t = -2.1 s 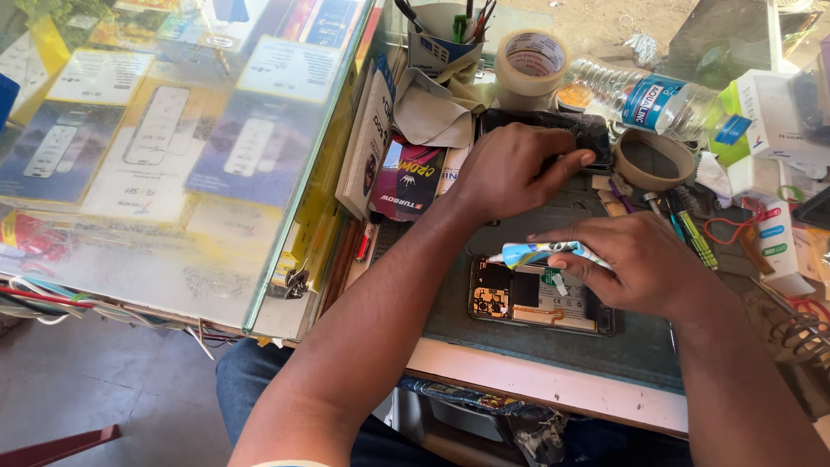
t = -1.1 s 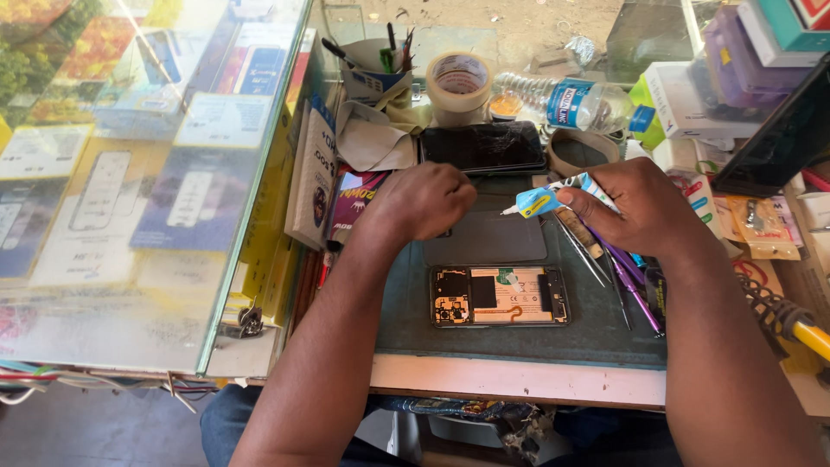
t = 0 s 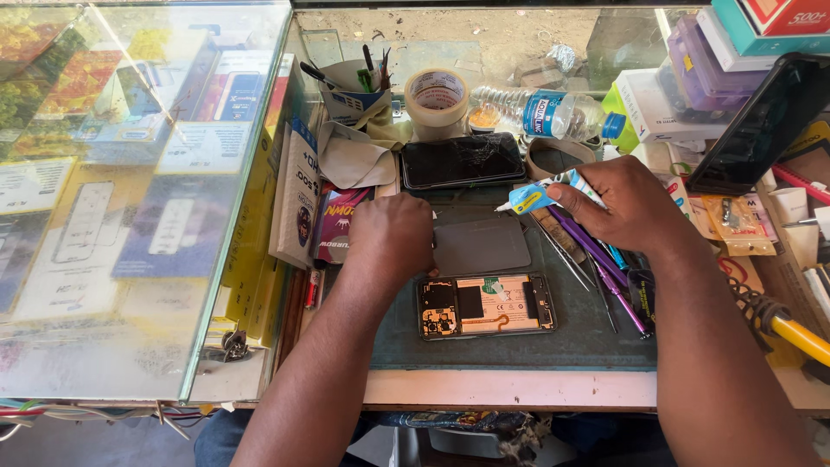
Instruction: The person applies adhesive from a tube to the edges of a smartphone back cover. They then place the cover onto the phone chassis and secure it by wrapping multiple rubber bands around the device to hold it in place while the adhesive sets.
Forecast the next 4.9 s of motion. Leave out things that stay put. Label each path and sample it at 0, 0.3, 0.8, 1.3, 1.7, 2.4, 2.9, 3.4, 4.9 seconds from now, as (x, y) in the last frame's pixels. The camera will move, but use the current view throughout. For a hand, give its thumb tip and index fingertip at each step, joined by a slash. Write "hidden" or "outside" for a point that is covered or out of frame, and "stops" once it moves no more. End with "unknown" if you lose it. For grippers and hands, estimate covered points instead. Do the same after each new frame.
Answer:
blue and white adhesive tube: (550, 192) (550, 194) (557, 179) (548, 173) (536, 179) (534, 173) (530, 175) (525, 179) (528, 167)
gray smartphone back cover: (473, 246) (475, 245) (483, 248) (473, 178) (476, 185) (476, 183) stops
left hand: (429, 268)/(414, 234) (423, 245)/(419, 227) (440, 250)/(428, 221) (470, 173)/(467, 149) (472, 177)/(474, 149) (470, 176)/(469, 148) (471, 175)/(472, 136) (470, 176)/(471, 139) (462, 168)/(458, 135)
right hand: (553, 194)/(562, 198) (551, 197)/(566, 203) (565, 179)/(567, 179) (550, 183)/(556, 156) (539, 190)/(545, 158) (534, 180)/(540, 152) (532, 184)/(541, 157) (523, 187)/(530, 158) (530, 174)/(544, 162)

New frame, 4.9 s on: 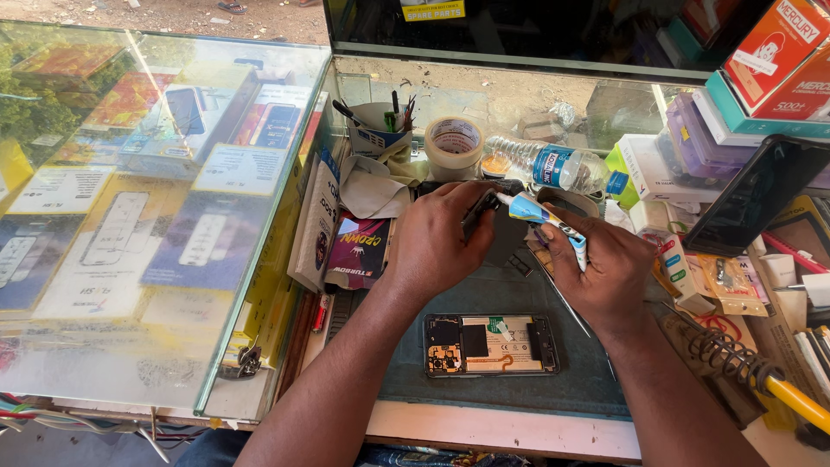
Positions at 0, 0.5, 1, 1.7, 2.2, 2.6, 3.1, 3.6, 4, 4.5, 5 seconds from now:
blue and white adhesive tube: (545, 221) (541, 220) (540, 219) (545, 216) (564, 207) (558, 212) (564, 206) (578, 198) (572, 198) (567, 206) (588, 194)
gray smartphone back cover: (497, 226) (491, 225) (492, 226) (490, 224) (516, 204) (521, 198) (520, 197) (520, 200) (518, 204) stops
left hand: (488, 214)/(487, 186) (480, 206)/(474, 192) (480, 212)/(464, 213) (476, 205)/(470, 216) (503, 214)/(504, 202) (507, 214)/(509, 192) (507, 213)/(508, 192) (506, 213)/(510, 191) (506, 216)/(509, 191) (505, 215)/(507, 188) (499, 211)/(505, 195)
right hand: (546, 227)/(559, 218) (544, 226)/(551, 216) (540, 226)/(552, 223) (546, 222)/(559, 217) (566, 215)/(576, 199) (562, 219)/(569, 204) (567, 215)/(575, 201) (578, 204)/(584, 197) (572, 203)/(573, 208) (571, 214)/(574, 204) (589, 195)/(589, 205)

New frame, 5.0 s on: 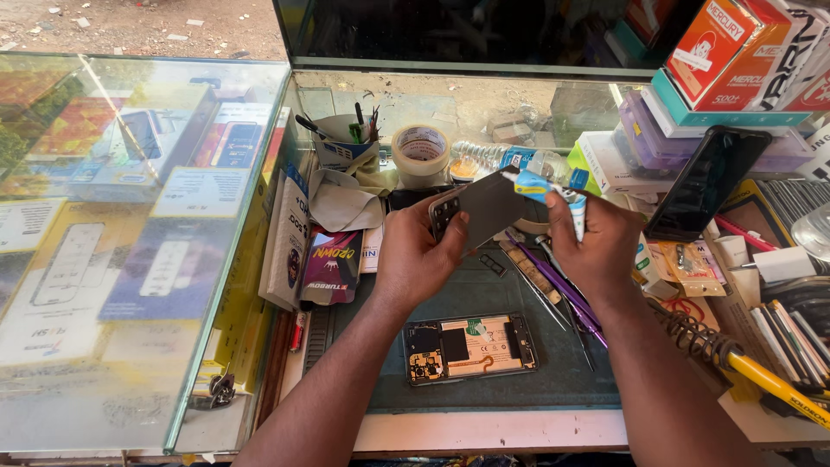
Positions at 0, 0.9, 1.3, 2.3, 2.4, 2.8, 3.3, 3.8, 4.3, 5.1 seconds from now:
blue and white adhesive tube: (549, 193) (551, 189) (562, 181) (573, 182) (564, 190) (557, 226) (536, 252) (520, 252) (519, 254) (511, 267)
gray smartphone back cover: (477, 210) (477, 209) (479, 206) (478, 202) (475, 205) (455, 251) (420, 236) (410, 234) stops
left hand: (464, 217)/(469, 201) (465, 216)/(469, 196) (466, 216)/(471, 193) (462, 213)/(466, 196) (463, 212)/(465, 193) (434, 241)/(429, 230) (399, 210)/(395, 222) (391, 201)/(387, 211) stops
right hand: (549, 194)/(551, 204) (552, 192)/(555, 202) (565, 183)/(564, 200) (572, 185)/(572, 195) (564, 190)/(571, 197) (563, 226)/(575, 225) (536, 253)/(546, 247) (521, 252)/(527, 246) (516, 259)/(526, 249) (508, 272)/(514, 258)

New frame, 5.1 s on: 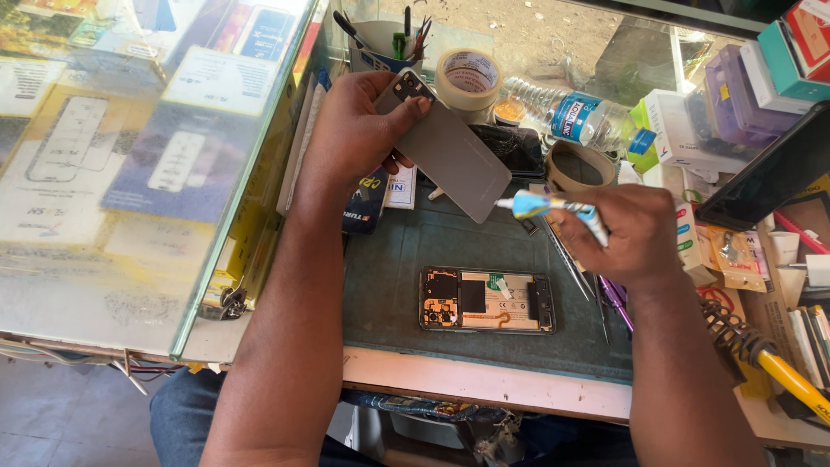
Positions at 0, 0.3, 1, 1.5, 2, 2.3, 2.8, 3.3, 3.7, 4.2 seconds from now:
blue and white adhesive tube: (555, 206) (556, 202) (548, 206) (532, 233) (527, 249) (521, 249) (529, 256) (535, 264) (535, 267) (520, 239)
gray smartphone back cover: (444, 147) (443, 147) (466, 175) (493, 234) (490, 238) stops
left hand: (426, 99)/(421, 112) (427, 100)/(421, 112) (449, 120)/(437, 112) (488, 193)/(480, 197) (485, 198)/(479, 201) stops
right hand: (549, 212)/(561, 197) (548, 212)/(558, 198) (544, 213)/(551, 194) (529, 239)/(533, 217) (523, 257)/(526, 239) (521, 257)/(523, 237) (533, 269)/(532, 254) (536, 277)/(533, 267) (535, 279)/(537, 269) (522, 252)/(524, 234)

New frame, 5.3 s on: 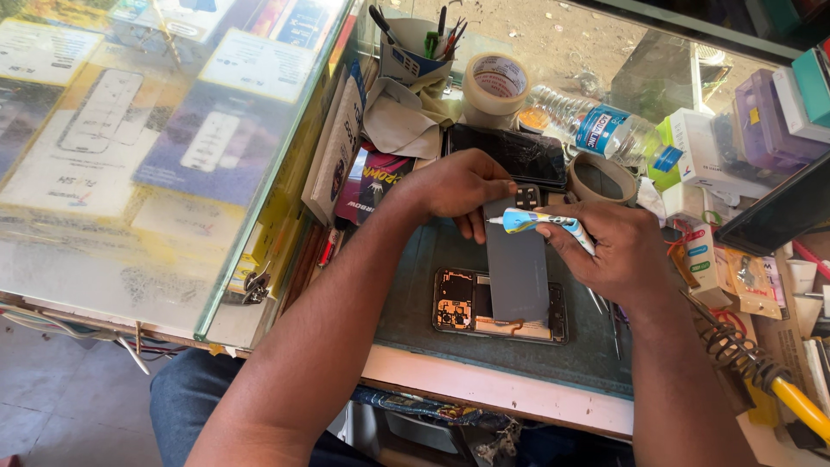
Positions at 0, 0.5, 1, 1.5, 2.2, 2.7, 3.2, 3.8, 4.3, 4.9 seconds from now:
blue and white adhesive tube: (545, 222) (548, 219) (553, 213) (552, 217) (551, 228) (550, 207) (549, 206) (569, 200) (572, 199) (586, 197)
left hand: (515, 187)/(515, 205) (514, 166)/(509, 203) (516, 142)/(505, 195) (516, 142)/(503, 193) (518, 143)/(503, 196) (516, 142)/(499, 193) (516, 140)/(501, 194) (522, 150)/(507, 200) (526, 170)/(505, 205) (509, 190)/(514, 202)
right hand: (543, 231)/(549, 210) (547, 227)/(552, 206) (551, 220)/(559, 203) (551, 229)/(557, 207) (549, 233)/(557, 215) (546, 215)/(552, 191) (547, 212)/(555, 192) (568, 205)/(582, 202) (571, 204)/(591, 209) (583, 201)/(614, 216)

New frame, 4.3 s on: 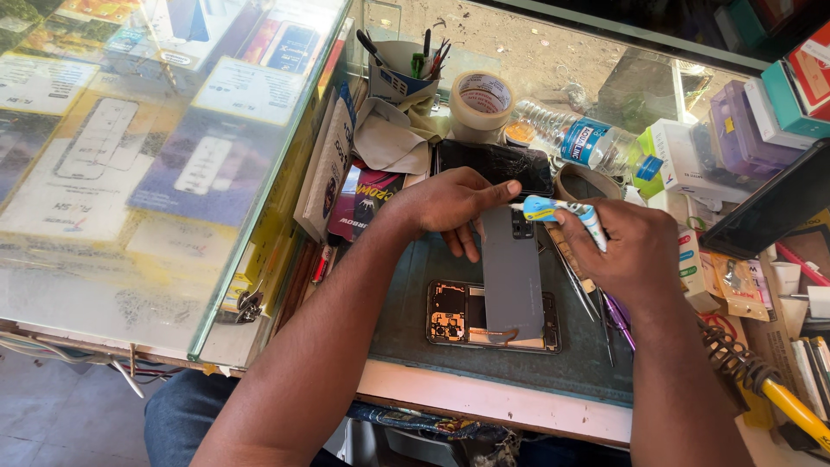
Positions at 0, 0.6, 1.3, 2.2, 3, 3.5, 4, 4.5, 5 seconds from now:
blue and white adhesive tube: (560, 211) (574, 209) (577, 211) (569, 214) (550, 216) (557, 213) (550, 214) (555, 211) (547, 213)
left hand: (515, 184)/(497, 218) (500, 204)/(505, 215) (499, 206)/(504, 213) (502, 153)/(499, 215) stops
right hand: (559, 216)/(578, 221) (571, 213)/(601, 227) (577, 212)/(615, 233) (568, 217)/(583, 221) (548, 219)/(571, 229) (555, 216)/(582, 231) (548, 217)/(579, 234) (552, 215)/(578, 231) (545, 216)/(570, 230)

